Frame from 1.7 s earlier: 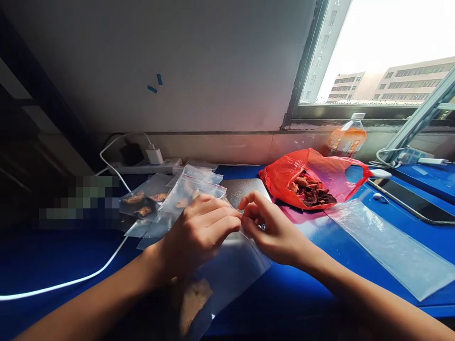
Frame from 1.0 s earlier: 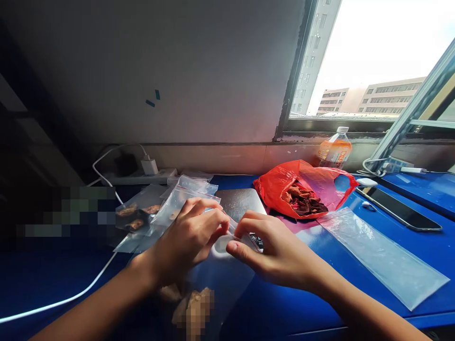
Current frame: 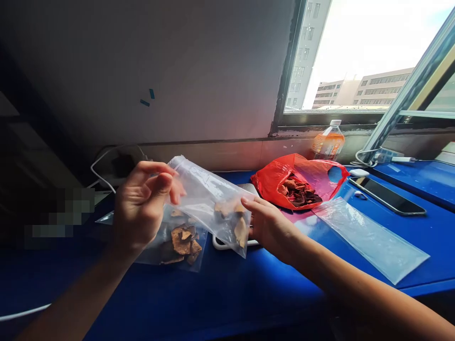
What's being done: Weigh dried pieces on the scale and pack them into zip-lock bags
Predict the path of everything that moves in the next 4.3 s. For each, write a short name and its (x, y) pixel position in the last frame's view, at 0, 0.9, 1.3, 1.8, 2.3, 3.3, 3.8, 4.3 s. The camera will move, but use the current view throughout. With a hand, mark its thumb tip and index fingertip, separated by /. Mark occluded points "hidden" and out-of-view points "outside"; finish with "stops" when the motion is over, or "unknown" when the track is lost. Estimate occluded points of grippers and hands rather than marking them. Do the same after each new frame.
clear zip-lock bag: (215, 204) (319, 164) (364, 114) (235, 183) (228, 204) (252, 284) (252, 289) (263, 284)
left hand: (171, 176)/(176, 175) (219, 221)/(233, 206) (222, 228)/(236, 217) (205, 194)/(209, 203) (197, 190)/(197, 199) (230, 234)/(226, 243) (228, 241)/(227, 247) (227, 244)/(222, 256)
right hand: (236, 202)/(234, 202) (329, 150)/(329, 150) (402, 95)/(398, 96) (270, 176)/(274, 174) (268, 190)/(270, 179) (237, 236)/(224, 226) (239, 242)/(227, 232) (247, 225)/(238, 216)

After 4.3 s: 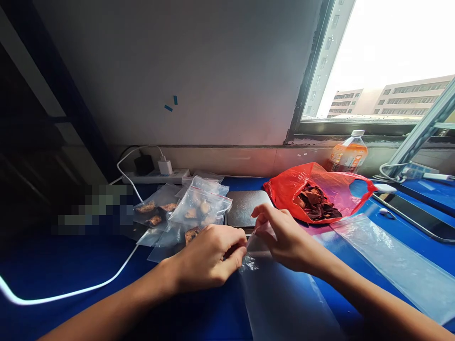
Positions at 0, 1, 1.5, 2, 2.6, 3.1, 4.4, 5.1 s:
clear zip-lock bag: (284, 298) (295, 260) (382, 265) (411, 266) (361, 276) (359, 271) stops
red plastic bag of dried pieces: (315, 194) (315, 194) (315, 194) (315, 194) (315, 194) (316, 189) (316, 173) (327, 188)
stack of empty zip-lock bags: (398, 265) (398, 265) (398, 265) (398, 265) (362, 282) (360, 275) stops
left hand: (243, 250)/(237, 261) (238, 224)/(232, 235) (211, 195)/(212, 193) (206, 200)/(208, 195) (205, 200)/(206, 197) (313, 203)/(305, 202) (292, 142)/(290, 135) (284, 192)/(289, 183)
right hand: (262, 233)/(254, 221) (280, 193)/(266, 197) unknown

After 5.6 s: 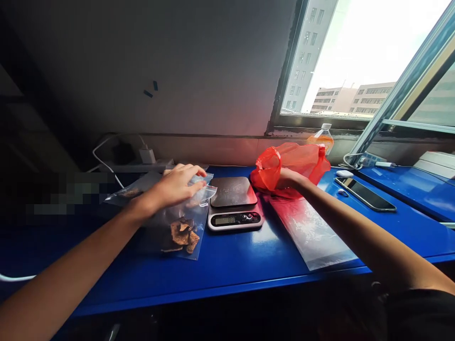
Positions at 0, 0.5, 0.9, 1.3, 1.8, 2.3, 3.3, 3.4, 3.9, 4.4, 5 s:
clear zip-lock bag: (314, 230) (314, 230) (314, 230) (314, 230) (314, 230) (299, 219) (304, 219) stops
clear zip-lock bag: (181, 227) (181, 227) (176, 231) (169, 243) (172, 260) (180, 256) (179, 272) (174, 279) (181, 300) (204, 270) hidden
stack of empty zip-lock bags: (314, 233) (314, 233) (314, 233) (314, 233) (314, 233) (299, 222) (304, 222) stops
left hand: (204, 182)/(205, 178) (192, 189)/(196, 187) (192, 189)/(189, 188) (200, 194)/(202, 196) (210, 211)/(211, 215) (212, 209)/(214, 212) (216, 214)/(216, 220) (216, 214)/(214, 218) (212, 216)/(211, 213) (200, 198)/(195, 206) (210, 43)/(208, 69)

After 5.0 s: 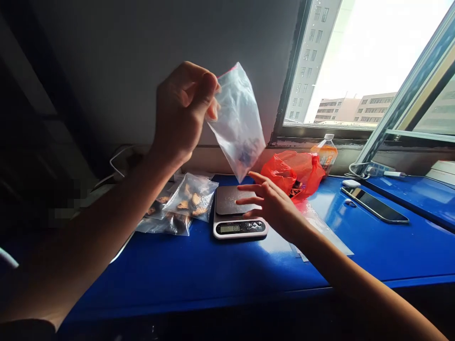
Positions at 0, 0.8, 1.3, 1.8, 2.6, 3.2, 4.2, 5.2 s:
clear zip-lock bag: (237, 121) (329, 162) (299, 165) (297, 163) (255, 166) (248, 230) (264, 262) (265, 234)
left hand: (221, 73)/(219, 91) (289, 183)/(292, 169) unknown
right hand: (260, 185)/(250, 179) (333, 182)/(342, 173) (312, 162)/(311, 156) (309, 151)/(307, 150) (281, 164)/(286, 157) (308, 166)/(283, 170) (250, 211)/(242, 204) (270, 190)/(267, 181)

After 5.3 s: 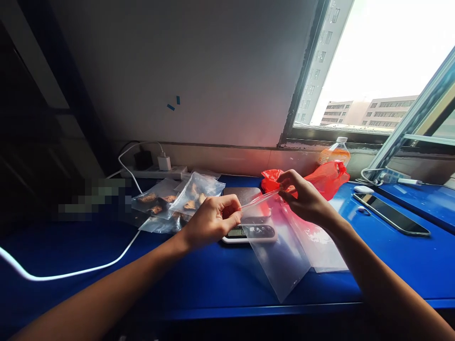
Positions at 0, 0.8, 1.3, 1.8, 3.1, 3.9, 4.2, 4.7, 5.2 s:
clear zip-lock bag: (276, 241) (347, 227) (335, 234) (332, 238) stops
clear zip-lock bag: (196, 195) (199, 199) (198, 195) (201, 198) (217, 238) (217, 247) (219, 249) (224, 250) (226, 252)
left hand: (244, 216)/(239, 224) (202, 187)/(196, 181) (193, 183)/(193, 171) (191, 178)/(201, 160) (222, 204)/(240, 189) (242, 224)/(243, 227) (245, 226)/(243, 227) (248, 227)/(244, 228) (247, 224)/(246, 228)
right hand: (282, 192)/(278, 185) (323, 188)/(320, 191) (325, 198)/(317, 195) (317, 194)/(314, 196) (247, 226)/(243, 207) (244, 226)/(247, 206) (248, 220)/(251, 203) (250, 226)/(248, 206) (249, 223)/(248, 205)

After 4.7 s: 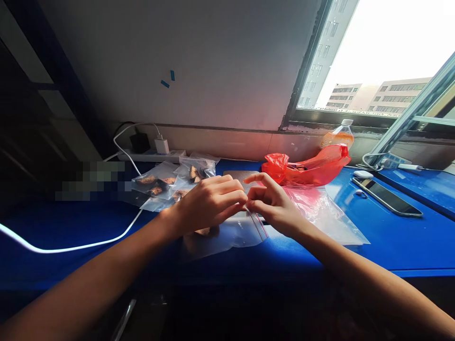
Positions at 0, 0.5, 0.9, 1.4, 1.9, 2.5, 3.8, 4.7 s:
clear zip-lock bag: (222, 225) (224, 227) (223, 227) (224, 235) (223, 238) (222, 235) (221, 235) (220, 242)
left hand: (246, 206)/(241, 207) (244, 202)/(244, 207) (243, 202)/(241, 208) (243, 200)/(246, 205) (245, 205)/(248, 207) (240, 199)/(243, 206) (244, 201)/(242, 207) (237, 201)/(245, 208)
right hand: (247, 205)/(245, 186) (246, 201)/(246, 185) (244, 199)/(244, 184) (247, 194)/(247, 187) (248, 198)/(257, 197) (244, 194)/(250, 189) (241, 196)/(251, 193) (244, 210)/(247, 212)

